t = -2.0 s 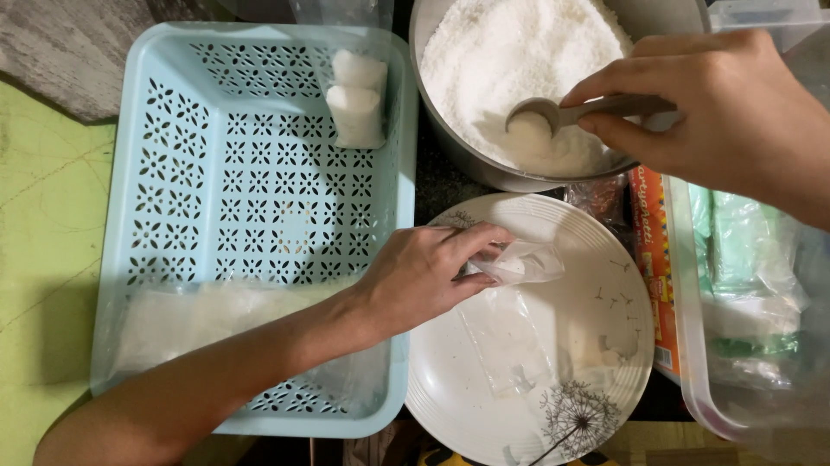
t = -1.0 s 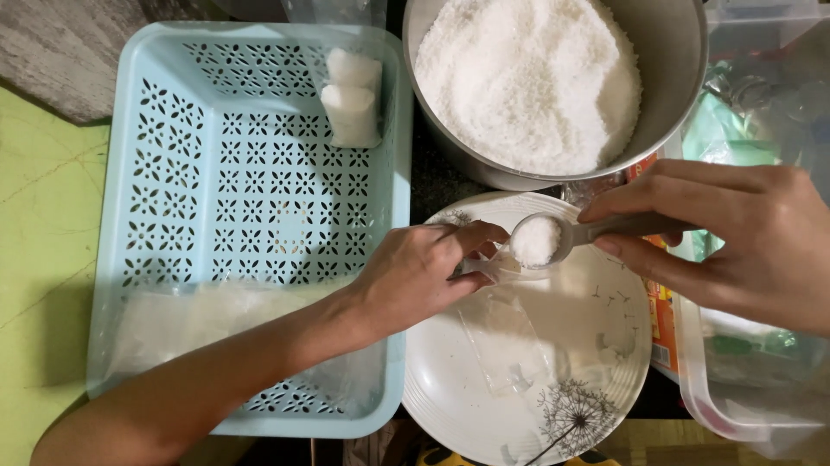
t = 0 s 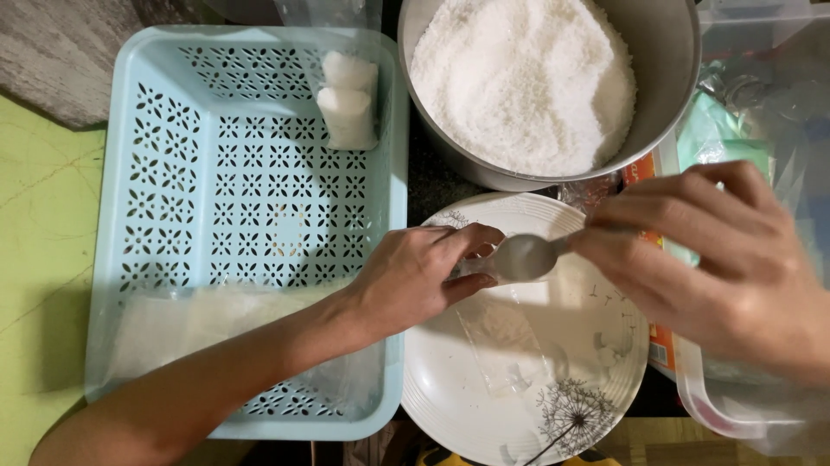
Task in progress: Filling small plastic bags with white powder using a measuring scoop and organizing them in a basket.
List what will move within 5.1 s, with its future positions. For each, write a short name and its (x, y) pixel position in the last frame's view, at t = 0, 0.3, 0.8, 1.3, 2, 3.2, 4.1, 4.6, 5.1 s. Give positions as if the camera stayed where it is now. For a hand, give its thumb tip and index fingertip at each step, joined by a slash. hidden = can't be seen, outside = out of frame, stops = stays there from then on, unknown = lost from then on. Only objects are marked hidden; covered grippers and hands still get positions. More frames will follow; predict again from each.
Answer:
gray measuring scoop: (555, 249) (568, 78) (488, 95) (555, 105) (573, 223) (541, 245) (565, 83) (508, 106) (560, 112)
right hand: (580, 238)/(579, 233) (601, 79)/(593, 65) (524, 84)/(505, 81) (579, 108)/(574, 89) (596, 241)/(579, 205) (573, 242)/(572, 228) (593, 77)/(597, 71) (546, 98)/(525, 96) (584, 106)/(583, 89)

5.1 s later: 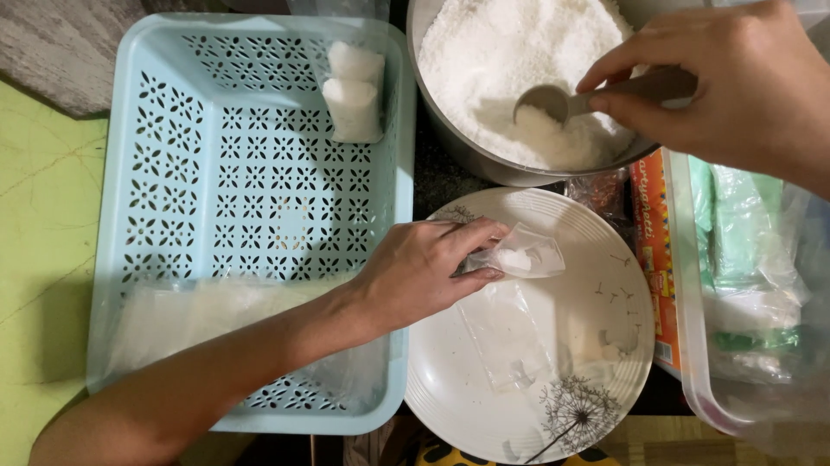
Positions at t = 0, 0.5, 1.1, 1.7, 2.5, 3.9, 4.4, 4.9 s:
gray measuring scoop: (573, 105) (595, 167) (570, 234) (617, 224) hidden hidden (565, 258) (565, 258)
small clear plastic bag: (510, 291) (509, 292) (507, 293) (508, 294) (514, 279) (548, 225) (570, 183) (559, 194)
left hand: (499, 279)/(500, 234) (500, 277)/(502, 239) (464, 252)/(477, 248) (511, 280)/(501, 231) (505, 254)/(531, 235) (496, 253)/(504, 254) (505, 248)/(522, 233) (505, 251)/(489, 227)
right hand: (598, 98)/(598, 81) (622, 193)/(603, 150) (600, 221)/(598, 217) (653, 233)/(640, 208) (536, 286)/(526, 226) (528, 277)/(533, 227) (585, 191)/(524, 187) (577, 209)/(514, 194)

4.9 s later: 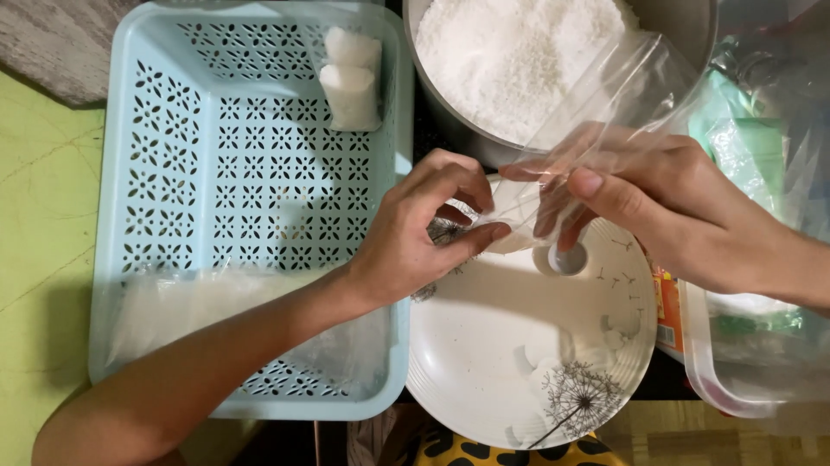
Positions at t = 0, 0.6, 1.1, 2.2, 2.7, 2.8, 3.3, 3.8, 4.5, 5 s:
small clear plastic bag: (558, 168) (541, 187) (540, 188) hidden (350, 124) stops
small clear plastic bag: hidden hidden hidden hidden hidden hidden hidden hidden (343, 300) (429, 279)
left hand: (505, 230)/(489, 206) (498, 222)/(502, 186) (512, 253)/(508, 188) (494, 282)/(465, 278) (498, 263)/(475, 270) (493, 246)/(482, 256) (470, 239)/(494, 226) (315, 245)/(351, 239) (327, 259)/(365, 263) (400, 277)/(395, 271)
right hand: (576, 181)/(513, 171) (577, 181)/(569, 170) (568, 199)/(557, 192) unknown

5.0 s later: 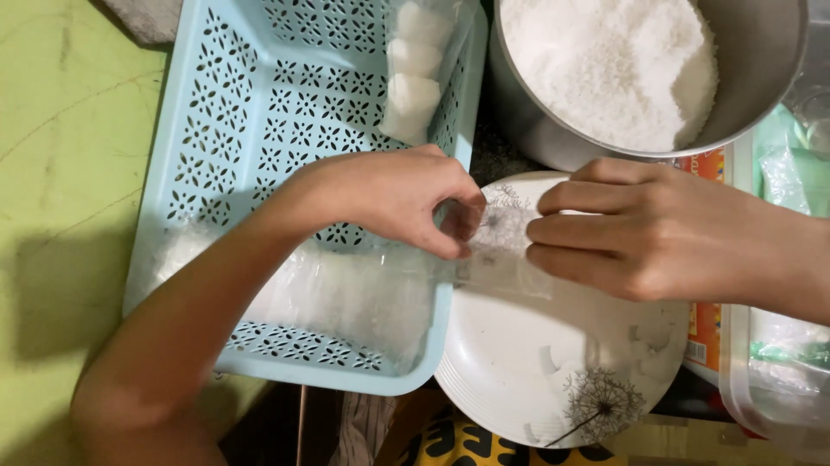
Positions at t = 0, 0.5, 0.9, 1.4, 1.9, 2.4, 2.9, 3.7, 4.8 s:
gray measuring scoop: (627, 229) (627, 229) (627, 229) (627, 229) (627, 229) (627, 229) (625, 229) (717, 88) (637, 74)
small clear plastic bag: (493, 259) (500, 176) (549, 234) (527, 276) (535, 282) (546, 287) (573, 284) (573, 275) (572, 273)
left hand: (459, 255)/(452, 249) (474, 152)/(466, 144) (543, 259)/(559, 224) (563, 241)/(563, 173) (551, 250)/(573, 193) (574, 262)/(559, 209) (548, 245)/(559, 218) stops
right hand: (541, 251)/(542, 249) (614, 268)/(578, 260) (564, 264)/(591, 206) (582, 223)/(576, 204) (587, 238)/(605, 214) (588, 230)/(596, 214) (682, 226)/(651, 211) (770, 87)/(751, 59) (661, 71)/(655, 58)

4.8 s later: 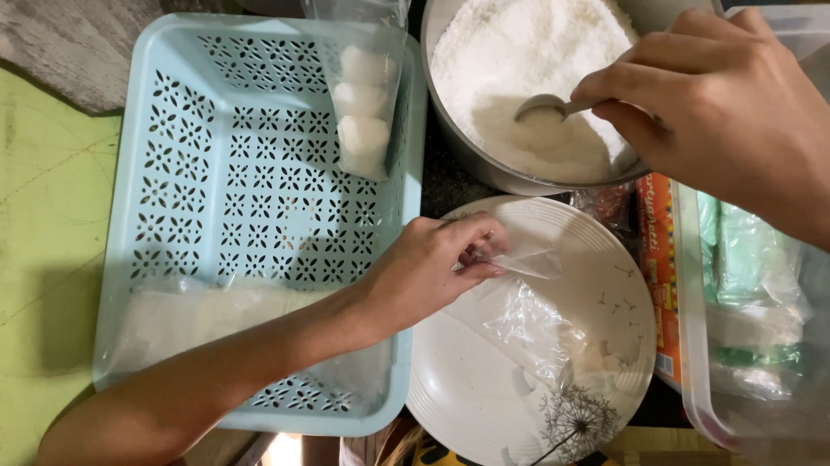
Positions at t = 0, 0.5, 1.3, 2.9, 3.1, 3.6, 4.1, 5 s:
gray measuring scoop: (571, 107) (595, 118) (589, 234) (573, 45) (550, 97) (586, 130) (608, 164) (583, 220)
right hand: (593, 104)/(584, 93) (629, 119)/(608, 99) (628, 248)/(597, 214) (598, 44)/(586, 41) (587, 88)/(570, 89) (611, 137)/(606, 108) (632, 184)/(615, 145) (621, 227)/(601, 202)

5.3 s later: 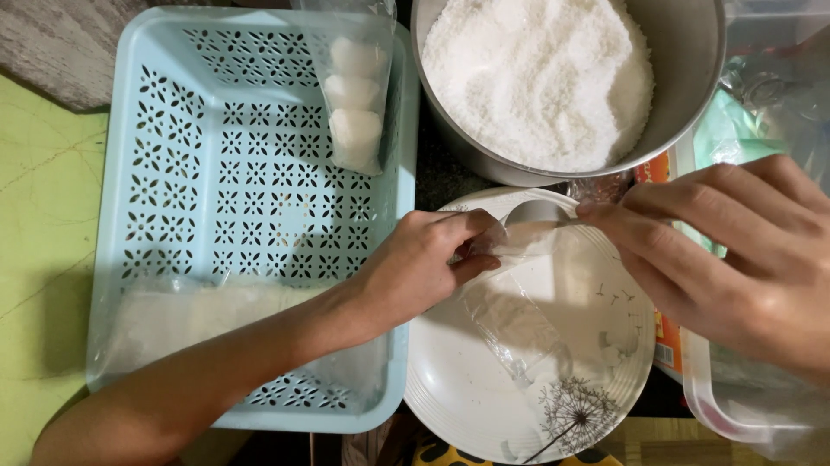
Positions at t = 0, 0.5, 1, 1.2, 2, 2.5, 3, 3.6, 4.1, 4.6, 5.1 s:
gray measuring scoop: (568, 217) (579, 168) (573, 19) (549, 77) (587, 117) (593, 200) (567, 217) (570, 123) (526, 22) (566, 111) (587, 117)
right hand: (621, 215)/(590, 206) (634, 162)/(611, 149) (619, 13)/(588, 15) (607, 68)/(565, 65) (620, 112)/(604, 98) (615, 217)/(596, 177) (605, 213)/(592, 200) (618, 120)/(603, 110) (562, 22)/(533, 21) (596, 111)/(582, 96) (612, 126)/(602, 100)

